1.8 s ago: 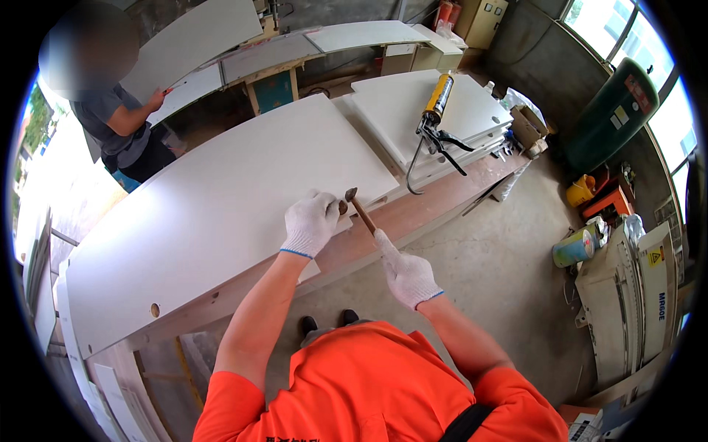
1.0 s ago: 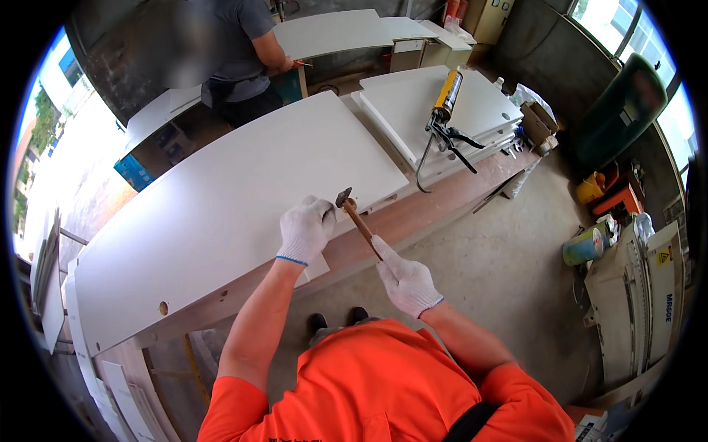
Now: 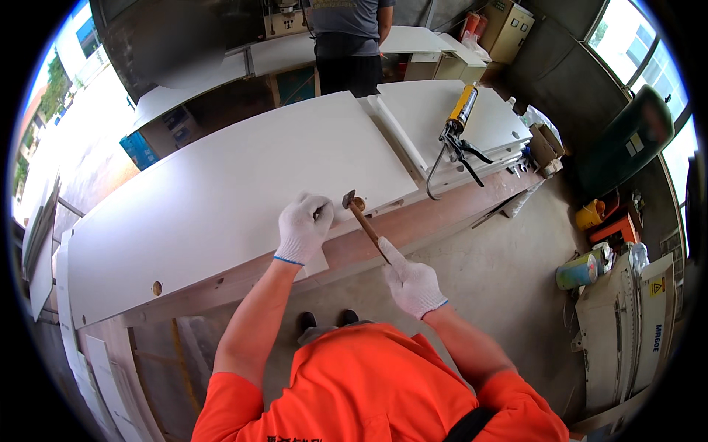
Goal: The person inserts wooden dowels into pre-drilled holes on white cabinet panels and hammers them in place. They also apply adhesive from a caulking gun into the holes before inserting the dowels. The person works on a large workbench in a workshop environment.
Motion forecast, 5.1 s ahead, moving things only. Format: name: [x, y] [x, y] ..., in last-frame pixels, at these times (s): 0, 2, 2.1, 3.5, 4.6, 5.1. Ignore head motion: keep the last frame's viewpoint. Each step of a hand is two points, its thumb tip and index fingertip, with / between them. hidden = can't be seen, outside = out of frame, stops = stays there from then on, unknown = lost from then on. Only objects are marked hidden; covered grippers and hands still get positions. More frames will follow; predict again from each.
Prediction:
wooden-handled hammer: [370, 231] [187, 299] [186, 299] [203, 287] [201, 291] [173, 297]
left hand: [326, 207]/[327, 207] [166, 285]/[165, 283] [166, 285]/[165, 283] [169, 286]/[168, 289] [158, 288]/[157, 290] [155, 289]/[154, 286]
right hand: [387, 270]/[385, 238] [215, 328]/[193, 303] [214, 328]/[191, 303] [225, 314]/[213, 287] [223, 320]/[210, 290] [200, 320]/[178, 297]

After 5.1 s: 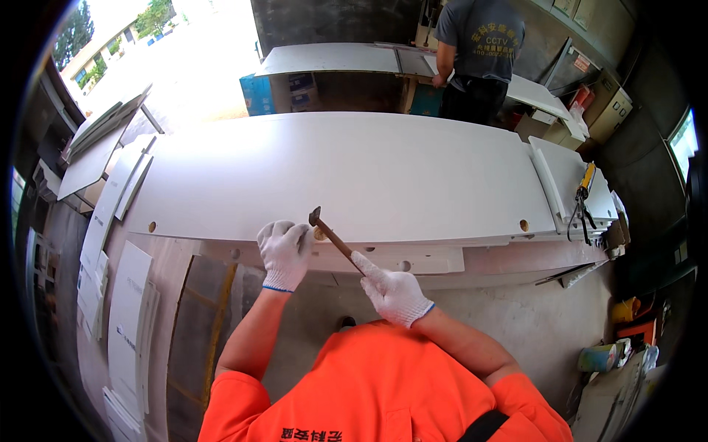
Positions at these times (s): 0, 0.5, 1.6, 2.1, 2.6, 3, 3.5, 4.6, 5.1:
wooden-handled hammer: [344, 249] [340, 253] [503, 303] [566, 379] [549, 405] [569, 384] [589, 318] [241, 221] [198, 225]
strip of white plastic dowels: hidden hidden hidden [598, 239] [598, 239] [597, 244] [594, 309] [163, 250] [136, 234]
left hand: [306, 233]/[305, 230] [268, 234]/[249, 219] [384, 255]/[383, 225] [569, 315]/[572, 303] [584, 252]/[584, 240] [590, 257]/[589, 250] [567, 335]/[573, 331] [173, 251]/[171, 246] [154, 221]/[152, 219]
right hand: [366, 282]/[356, 252] [368, 287]/[350, 259] [495, 322]/[505, 307] [562, 378]/[559, 378] [547, 400]/[543, 401] [566, 380]/[562, 384] [581, 317]/[577, 320] [250, 254]/[250, 241] [211, 246]/[205, 218]

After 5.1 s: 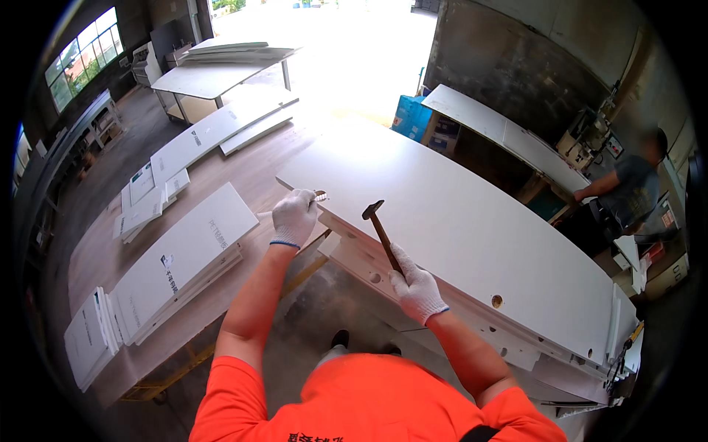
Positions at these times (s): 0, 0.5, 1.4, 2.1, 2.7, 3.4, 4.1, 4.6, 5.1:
wooden-handled hammer: [387, 245] [347, 217] [350, 207] [336, 204] [337, 199] [334, 201] [471, 353] [530, 377] [539, 380]
strip of white plastic dowels: [291, 206] [292, 199] [281, 197] [283, 195] [284, 197] [278, 192] [330, 246] [494, 383] [507, 388]
left hand: [312, 201]/[312, 198] [320, 203]/[319, 201] [309, 197]/[309, 191] [311, 194]/[309, 193] [309, 194]/[309, 193] [283, 182]/[282, 179] [318, 233]/[318, 233] [490, 374]/[483, 374] [499, 380]/[496, 375]
right hand: [393, 273]/[397, 243] [356, 246]/[356, 218] [357, 246]/[353, 214] [344, 233]/[344, 204] [341, 234]/[339, 204] [343, 236]/[337, 208] [464, 352]/[460, 358] [522, 384]/[523, 384] [612, 369]/[627, 360]

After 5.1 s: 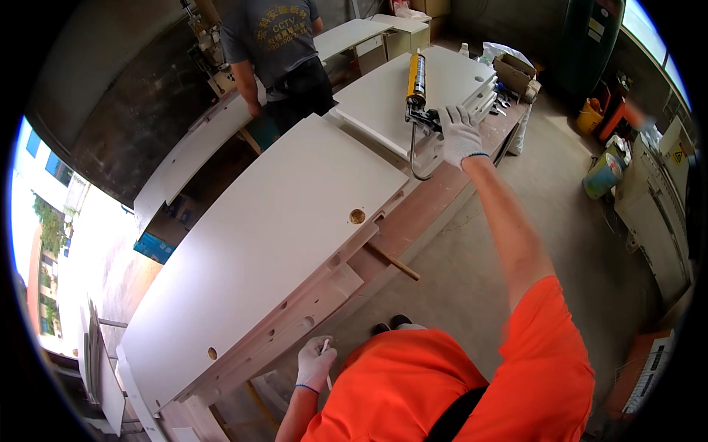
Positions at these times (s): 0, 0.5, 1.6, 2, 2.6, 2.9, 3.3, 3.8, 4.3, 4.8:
yellow caulking gun with adhesive cartridge: [416, 102] [467, 161] [487, 203] [485, 186] [406, 273] [280, 334] [240, 354] [237, 326] [181, 379] [151, 383]
strip of white plastic dowels: [326, 362] [365, 298] [431, 243] [434, 244] [345, 308] [281, 358] [269, 360] [271, 356] [194, 399] [179, 396]
left hand: [333, 347]/[332, 341] [380, 291]/[388, 287] [380, 207]/[400, 209] [378, 210]/[396, 210] [285, 283]/[295, 288] [225, 346]/[237, 347] [218, 345]/[234, 347] [219, 344]/[231, 344] [163, 398]/[175, 400] [156, 401]/[159, 397]
right hand: [444, 135]/[444, 105] [492, 209]/[498, 193] [538, 236]/[529, 232] [571, 162]/[520, 192] [475, 286]/[457, 269] [344, 348]/[331, 328] [282, 376]/[280, 364] [258, 320]/[278, 309] [216, 388]/[211, 385] [159, 399]/[166, 400]

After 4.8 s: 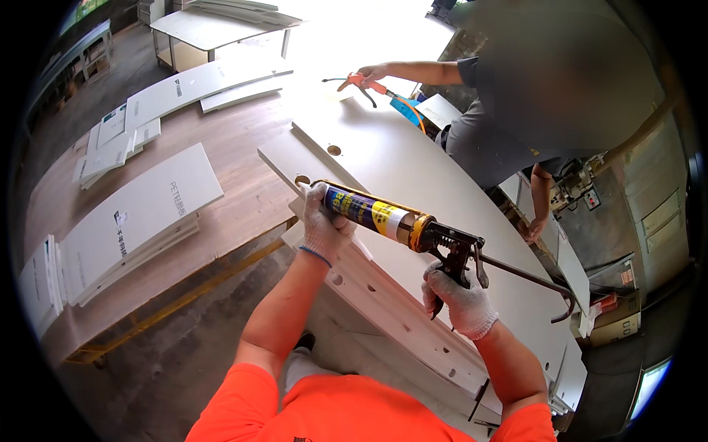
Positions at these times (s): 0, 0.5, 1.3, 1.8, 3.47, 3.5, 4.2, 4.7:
yellow caulking gun with adhesive cartridge: [416, 231] [424, 212] [441, 185] [443, 178] [562, 358] [559, 361] outside [570, 419]
strip of white plastic dowels: [358, 245] [365, 243] [383, 212] [385, 210] [495, 359] [494, 359] [530, 420] [537, 409]
left hand: [321, 181]/[335, 194] [322, 182]/[335, 191] [355, 149]/[363, 163] [355, 149]/[358, 161] [500, 306]/[498, 318] [500, 307]/[497, 319] [555, 387]/[549, 397] [555, 374]/[551, 384]
right hand: [429, 273]/[430, 286] [513, 249]/[437, 249] [456, 220]/[449, 225] [511, 193]/[450, 207] [599, 386]/[555, 380] [593, 389]/[552, 382] outside [562, 437]/[559, 439]

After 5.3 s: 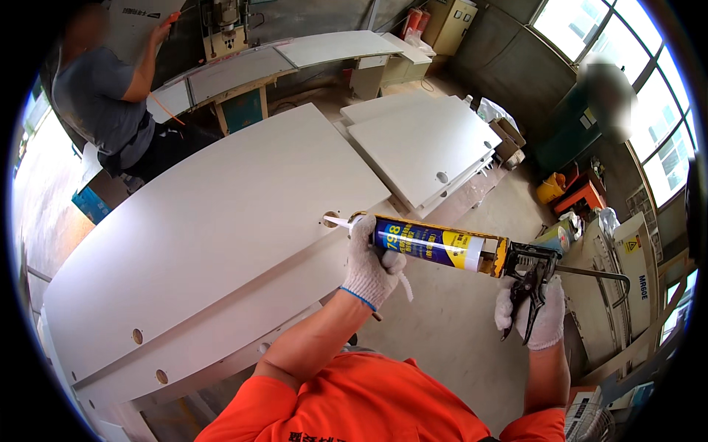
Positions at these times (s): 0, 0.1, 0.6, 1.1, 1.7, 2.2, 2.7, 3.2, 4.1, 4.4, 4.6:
wooden-handled hammer: [375, 315] [375, 315] [375, 315] [375, 315] [371, 293] [332, 387] [334, 408] [357, 395] [337, 431] [341, 421] [345, 405]
yellow caulking gun with adhesive cartridge: [496, 256] [523, 274] [496, 253] [432, 213] stops
strip of white plastic dowels: [405, 283] [422, 288] [413, 305] [353, 372] [344, 365] [323, 395] [339, 415] hidden hidden hidden hidden
round white plastic cap: hidden hidden hidden hidden [328, 272] [328, 272] [336, 283] [343, 274] [356, 255] stops
left hand: [369, 212]/[385, 229] [391, 214]/[404, 229] [430, 293]/[429, 297] [357, 352]/[356, 353] [351, 346]/[347, 344] [310, 377]/[315, 381] [317, 398]/[322, 400] [344, 380]/[347, 384] [326, 421]/[328, 423] [333, 410]/[334, 413] [338, 393]/[339, 395]
right hand: [570, 278]/[503, 275] [588, 301]/[523, 300] [493, 285]/[499, 270] [421, 238]/[430, 223] [363, 313]/[363, 302] [333, 326]/[330, 312] [342, 299]/[334, 289] [342, 248]/[345, 247] [296, 272]/[293, 264] [317, 290]/[304, 277] [333, 285]/[320, 275]

